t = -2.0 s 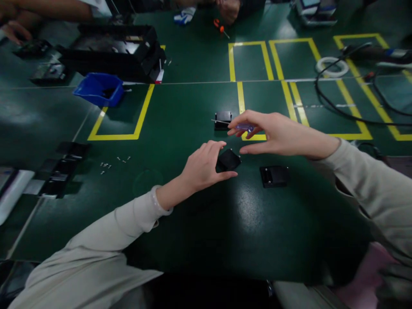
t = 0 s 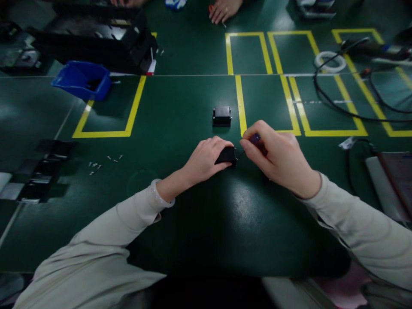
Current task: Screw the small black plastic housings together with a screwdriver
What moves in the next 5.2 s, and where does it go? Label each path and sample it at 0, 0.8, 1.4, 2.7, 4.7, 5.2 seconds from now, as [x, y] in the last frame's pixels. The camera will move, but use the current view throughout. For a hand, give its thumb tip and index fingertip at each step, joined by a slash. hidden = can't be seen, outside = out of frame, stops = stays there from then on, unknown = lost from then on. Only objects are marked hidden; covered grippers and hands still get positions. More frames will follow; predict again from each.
pink cloth: [345, 285] [345, 285] [345, 285] hidden hidden [341, 260]
right hand: [241, 144]/[243, 144] [247, 142]/[251, 142] [248, 144]/[248, 143] [245, 144]/[246, 142] [247, 144]/[247, 142] [245, 137]/[245, 136]

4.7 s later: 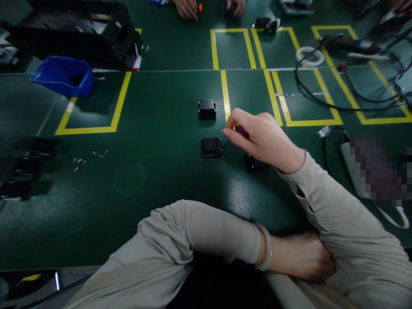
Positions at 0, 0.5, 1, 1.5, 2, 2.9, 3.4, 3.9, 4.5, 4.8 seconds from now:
purple-handled screwdriver: [233, 137] [233, 132] [230, 128] [233, 134] [234, 133] [231, 131] stops
pink cloth: hidden [317, 236] [309, 231] [298, 225] stops
right hand: [226, 132]/[228, 131] [225, 126]/[226, 126] [221, 123]/[225, 124] [229, 129]/[225, 127] [228, 128]/[226, 126] [226, 130]/[227, 129] [227, 131]/[223, 126] [224, 131]/[225, 128] [224, 131]/[224, 128] [225, 127]/[223, 125]

